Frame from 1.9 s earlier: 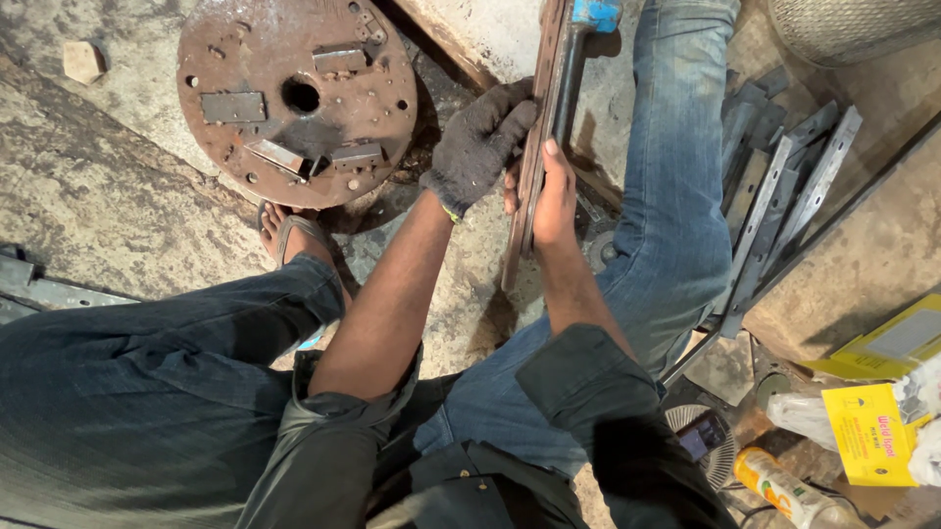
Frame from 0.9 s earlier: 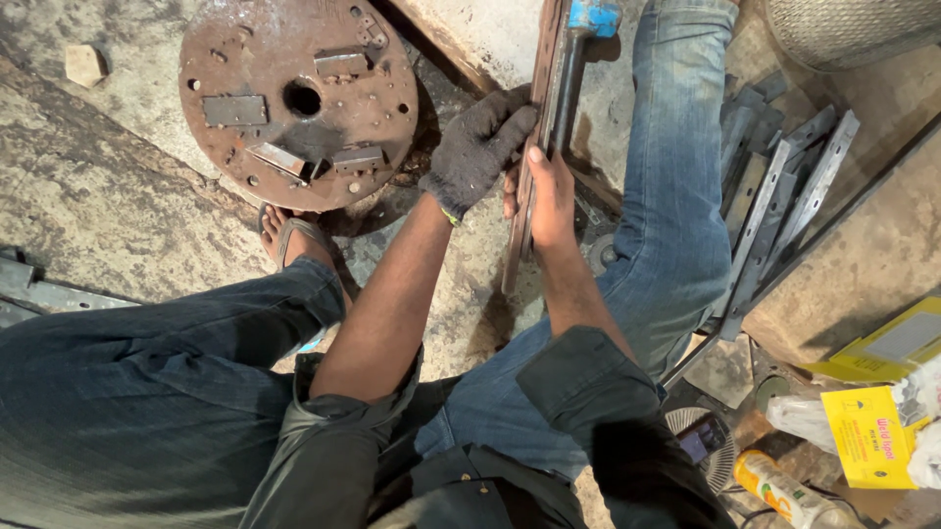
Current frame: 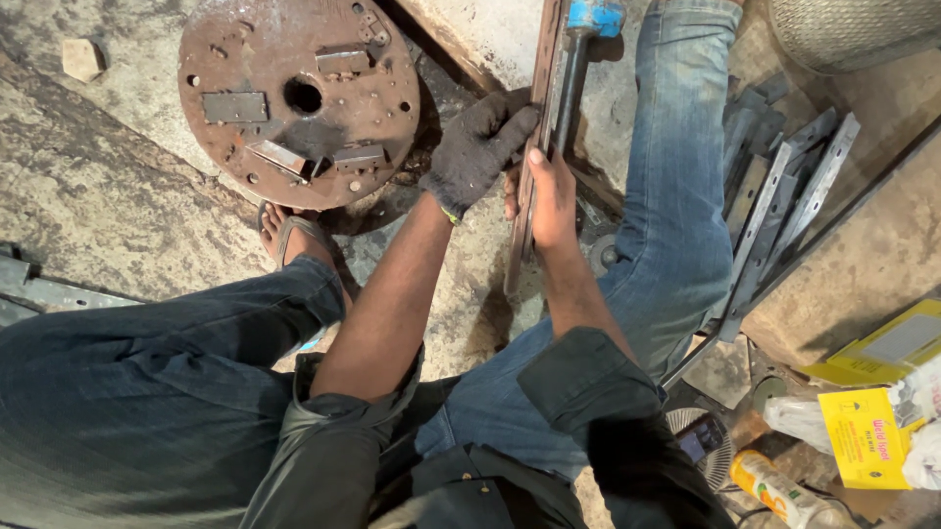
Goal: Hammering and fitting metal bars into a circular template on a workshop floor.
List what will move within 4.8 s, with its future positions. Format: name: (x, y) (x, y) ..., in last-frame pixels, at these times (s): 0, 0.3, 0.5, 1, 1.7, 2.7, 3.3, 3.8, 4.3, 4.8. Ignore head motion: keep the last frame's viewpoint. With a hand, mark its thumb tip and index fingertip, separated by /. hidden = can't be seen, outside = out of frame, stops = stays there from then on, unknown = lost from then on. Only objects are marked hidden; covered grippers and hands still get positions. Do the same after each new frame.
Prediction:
rusty square metal bar: (535, 135) (531, 137) (509, 134) (474, 181) (477, 173) stops
flat grey metal strip with holes: (550, 121) (546, 123) (537, 117) (516, 136) (508, 83) (514, 84) (499, 103) (496, 126) (520, 115) (530, 114)
hammer with blue head: (569, 106) (569, 106) (569, 106) (569, 106) (571, 88) (559, 70) (534, 79) (573, 99) (578, 75) (578, 75)
left hand: (534, 115)/(526, 116) (533, 116)/(528, 108) (514, 119)/(508, 112) (476, 171)/(471, 190) (491, 121)/(494, 149) (490, 142)/(494, 176) (469, 177)/(472, 209) (483, 193)/(487, 220) (535, 194)/(520, 218) (505, 185)/(492, 208)
right hand: (536, 149)/(523, 151) (535, 149)/(522, 155) (516, 160)/(530, 144) (496, 153)/(512, 147) (547, 163)/(545, 172) (543, 144)/(523, 166) (536, 138)/(516, 169) (551, 143)/(559, 162) (530, 124)/(556, 122) (525, 122)/(527, 127)

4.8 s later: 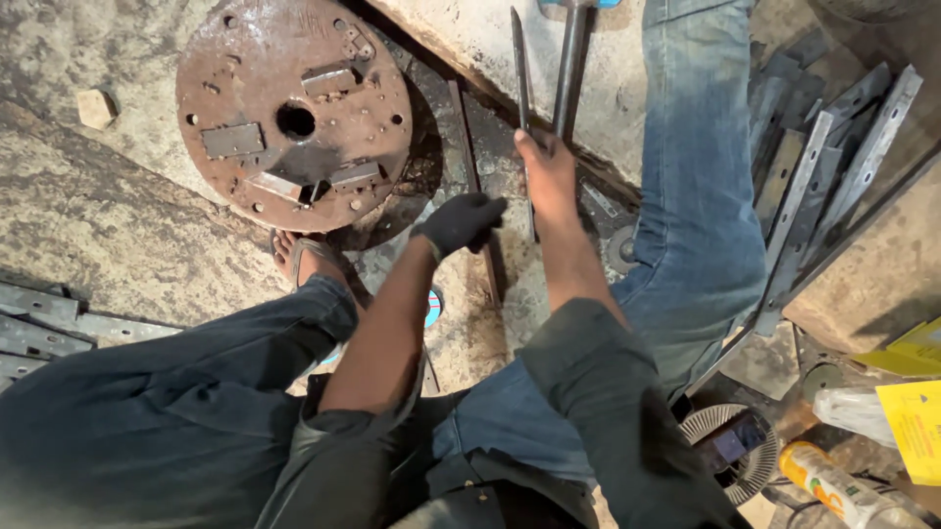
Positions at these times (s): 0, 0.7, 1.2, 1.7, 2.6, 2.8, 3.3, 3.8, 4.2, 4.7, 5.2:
rusty square metal bar: (475, 190) (472, 198) (471, 212) (479, 235) (521, 149) (529, 146) (529, 144) (505, 142) (527, 155) (553, 155) (551, 161)
flat grey metal strip with holes: (526, 125) (511, 120) (516, 138) (518, 142) (538, 122) (545, 126) (546, 126) (554, 92) (579, 115) (571, 130) (573, 133)
left hand: (506, 204)/(497, 226) (485, 231)/(472, 232) (481, 234)/(468, 241) (481, 253)/(480, 248) (526, 166)/(514, 107) (536, 166)/(526, 108) (537, 157)/(526, 110) (515, 151)/(511, 113) (533, 165)/(534, 140) (548, 175)/(551, 147) (552, 178)/(546, 139)
right hand: (521, 136)/(525, 138) (510, 151)/(512, 132) (519, 178)/(521, 156) (521, 174)/(519, 152) (532, 168)/(534, 146) (537, 167)/(529, 163) (528, 171)/(530, 154) (566, 151)/(567, 141) (559, 155)/(576, 135) (576, 154)/(546, 158) (576, 155)/(546, 159)

